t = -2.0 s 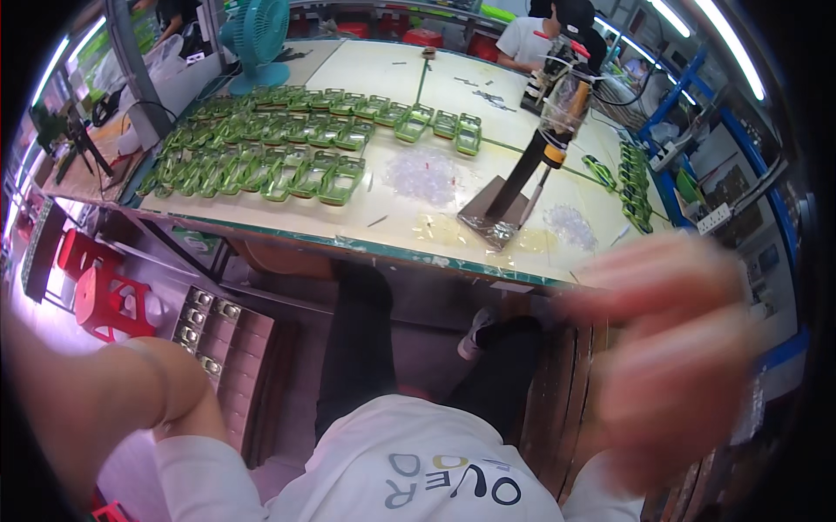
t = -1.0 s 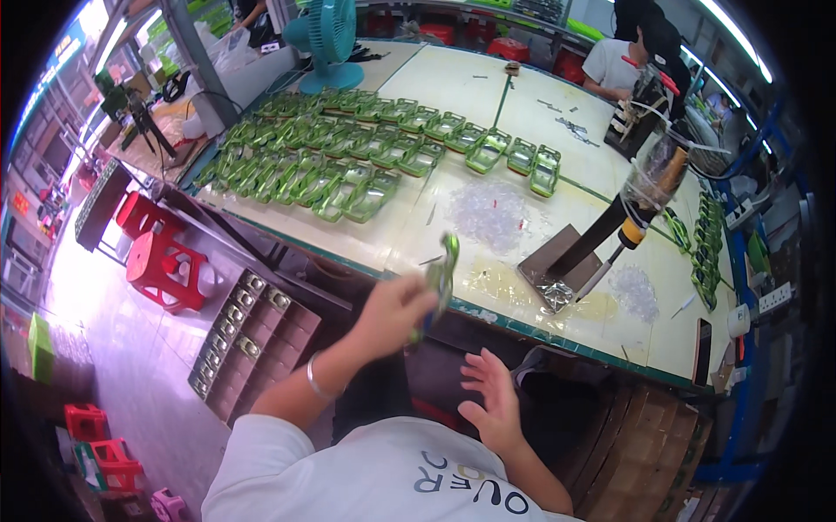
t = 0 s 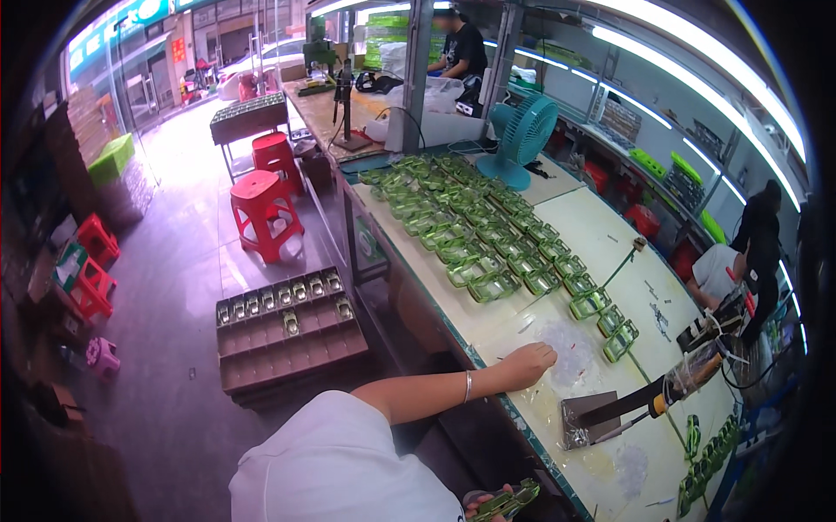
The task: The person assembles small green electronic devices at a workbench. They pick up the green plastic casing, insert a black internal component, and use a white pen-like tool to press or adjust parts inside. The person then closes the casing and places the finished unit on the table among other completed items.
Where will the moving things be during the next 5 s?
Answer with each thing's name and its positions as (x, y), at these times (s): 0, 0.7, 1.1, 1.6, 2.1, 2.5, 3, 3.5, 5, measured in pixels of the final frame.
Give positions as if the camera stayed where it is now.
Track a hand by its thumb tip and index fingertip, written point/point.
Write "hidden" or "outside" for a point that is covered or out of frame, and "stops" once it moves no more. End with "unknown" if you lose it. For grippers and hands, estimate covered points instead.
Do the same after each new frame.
green toy car shell: (507, 502) (503, 496) (503, 499) (506, 497) (505, 495) (504, 496) (490, 478) (455, 489) (447, 487)
left hand: (544, 369)/(548, 365) (553, 368)/(558, 363) (552, 363)/(560, 355) (506, 467)/(529, 458) (499, 484)/(523, 481) (492, 489)/(525, 485) (487, 459)/(493, 463) (469, 454)/(474, 468) (463, 455)/(465, 468)
right hand: (490, 515)/(501, 487) (493, 500)/(497, 472) (501, 508)/(500, 480) (480, 502)/(531, 485) (478, 503)/(532, 485) (478, 505)/(529, 487) (465, 491)/(509, 478) (610, 464)/(611, 463) (598, 476)/(598, 475)

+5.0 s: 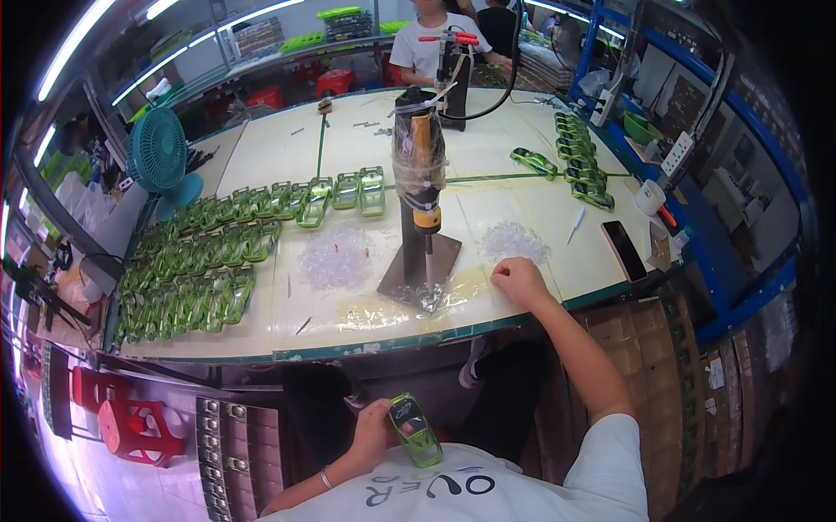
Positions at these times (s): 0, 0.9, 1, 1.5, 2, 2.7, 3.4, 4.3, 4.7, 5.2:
green toy car shell: (415, 431) (433, 410) (432, 411) (436, 416) (423, 386) (454, 380) (458, 331) (466, 329) (474, 321) (467, 327)
left hand: (387, 404)/(402, 407) (422, 395)/(431, 397) (422, 398)/(432, 400) (431, 412)/(437, 411) (413, 392)/(425, 378) (432, 394)/(438, 348) (444, 344)/(436, 294) (452, 338)/(442, 296) (468, 331)/(444, 296) (460, 350)/(425, 302)
right hand: (498, 278)/(498, 275) (460, 390)/(460, 387) (459, 391)/(458, 389) (463, 405)/(451, 394) (412, 419)/(420, 378) (477, 353)/(436, 352) (479, 296)/(431, 301) (489, 295)/(439, 298) (501, 293)/(452, 302) (480, 295)/(443, 307)

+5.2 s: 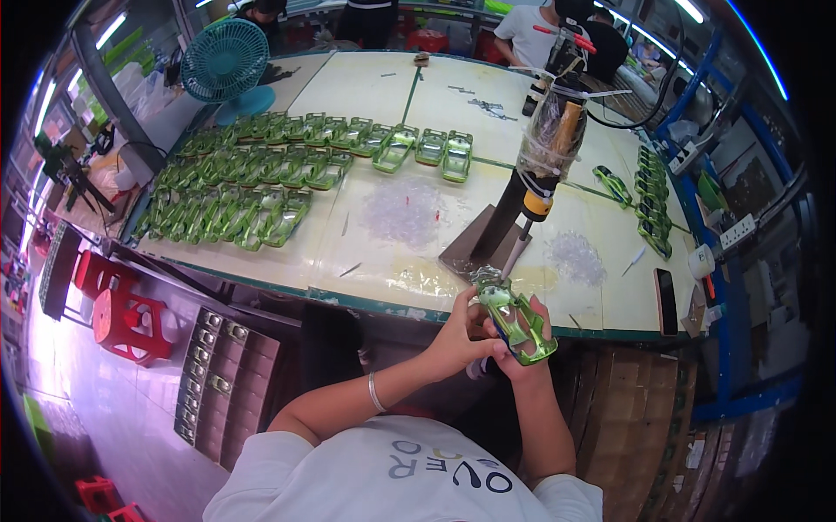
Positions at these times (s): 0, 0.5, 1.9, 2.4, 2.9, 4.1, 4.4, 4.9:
green toy car shell: (516, 322) (527, 313) (505, 333) (604, 329) (597, 214) (624, 154) stops
divided cardboard tray: (634, 431) (634, 431) (634, 431) (634, 431) (634, 431) (633, 454) (625, 460) (617, 460)
green toy car shell: hidden hidden hidden hidden hidden (675, 454) (675, 454) (650, 460)
left hand: (505, 344)/(482, 284) (508, 367)/(481, 284) (487, 366)/(477, 299) (435, 386)/(442, 371) (348, 284)/(346, 277) (356, 261)/(347, 258) (358, 256)/(346, 255) (347, 256)/(339, 257)
right hand: (537, 295)/(500, 295) (542, 289)/(506, 291) (519, 311)/(480, 316) (621, 323)/(601, 310) (595, 226)/(597, 206) (665, 394)/(673, 391) (619, 437)/(619, 443) (651, 457)/(656, 459)

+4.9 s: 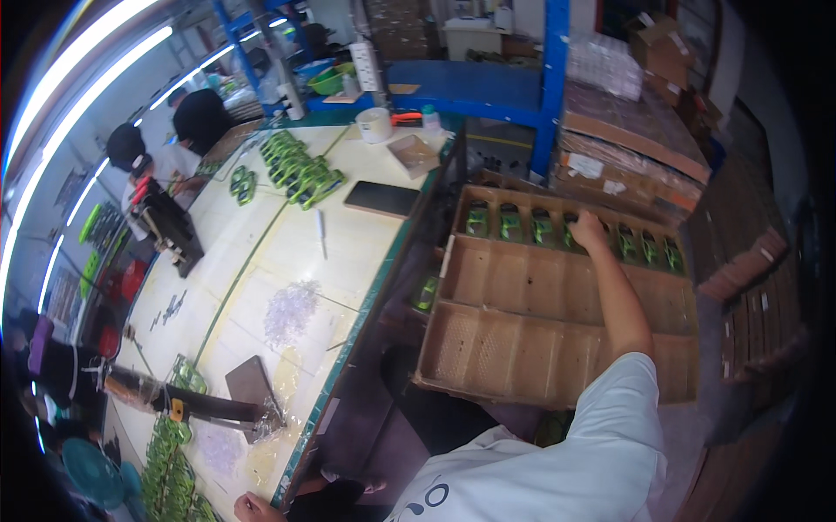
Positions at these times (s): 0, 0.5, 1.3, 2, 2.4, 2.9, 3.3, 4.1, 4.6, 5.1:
green toy car shell: (572, 232) (590, 220) (261, 234) (240, 237) (240, 237) (240, 237) (236, 204) (240, 188) stops
green toy car shell: (542, 228) (542, 228) (542, 228) (559, 231) (332, 214) (274, 235) (259, 210) (249, 189) stops
green toy car shell: (511, 223) (511, 223) (511, 223) (511, 223) hidden hidden hidden hidden (515, 208) (272, 255)
left hand: (247, 493)/(249, 496) (258, 497)/(259, 500) (250, 497)/(254, 501) (258, 497)/(260, 499) (259, 498)/(261, 499) (261, 503)/(263, 505) (263, 507)/(266, 510) (254, 495)/(257, 500) stops
right hand: (571, 227)/(578, 218) (600, 201)/(604, 199) (305, 213)/(294, 203) (563, 215)/(568, 205) (382, 219)/(363, 195) (292, 235)/(276, 232) (265, 208)/(263, 210) (465, 178)/(465, 167) (517, 199)/(522, 186) (296, 248)/(279, 240)

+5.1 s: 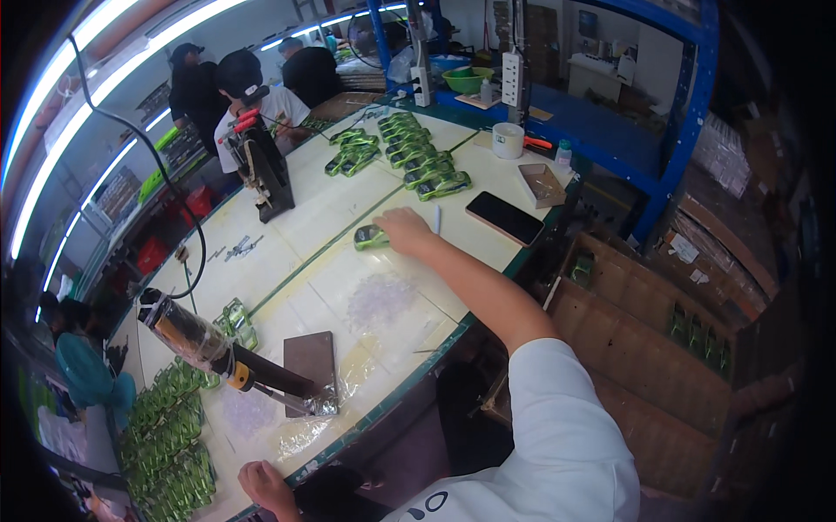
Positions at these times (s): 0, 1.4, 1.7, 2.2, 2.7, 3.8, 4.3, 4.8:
green toy car shell: (379, 236) (380, 214) stops
green toy car shell: (583, 270) (395, 240) (359, 168) stops
green toy car shell: (677, 321) (677, 321) (677, 321) (676, 323) (660, 234) (362, 196) (361, 174) (361, 174)
right hand: (398, 236)/(382, 222) (407, 243)/(391, 226) (496, 227)/(491, 209) (670, 320)/(680, 310) (665, 239)/(660, 226) (371, 199)/(361, 192) (391, 204)/(382, 193) (696, 327)/(703, 324)

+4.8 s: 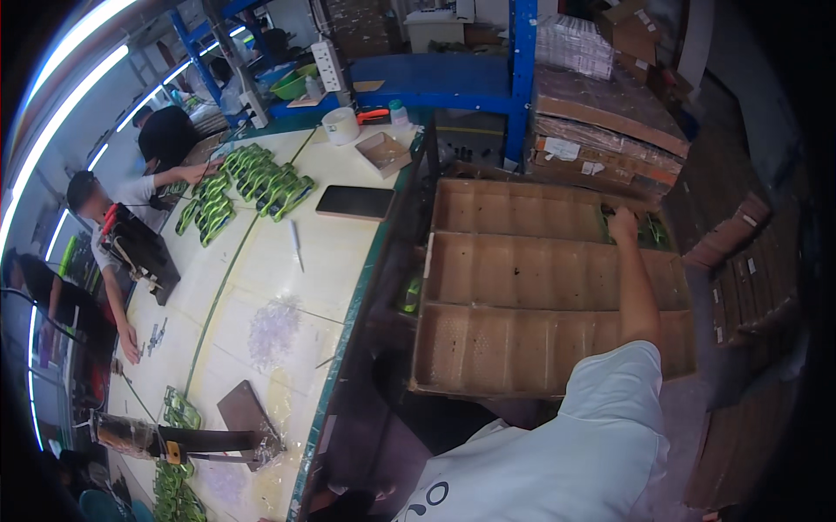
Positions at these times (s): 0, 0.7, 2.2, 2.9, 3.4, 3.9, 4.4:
green toy car shell: (610, 223) (532, 157) (222, 253) stops
green toy car shell: hidden hidden outside outside (386, 466) (415, 416) (371, 493)
left hand: (261, 521)/outside outside outside outside (258, 502)/(256, 500) (257, 500)/(256, 501) outside
right hand: (606, 214)/(612, 208) (541, 173)/(546, 153) unknown

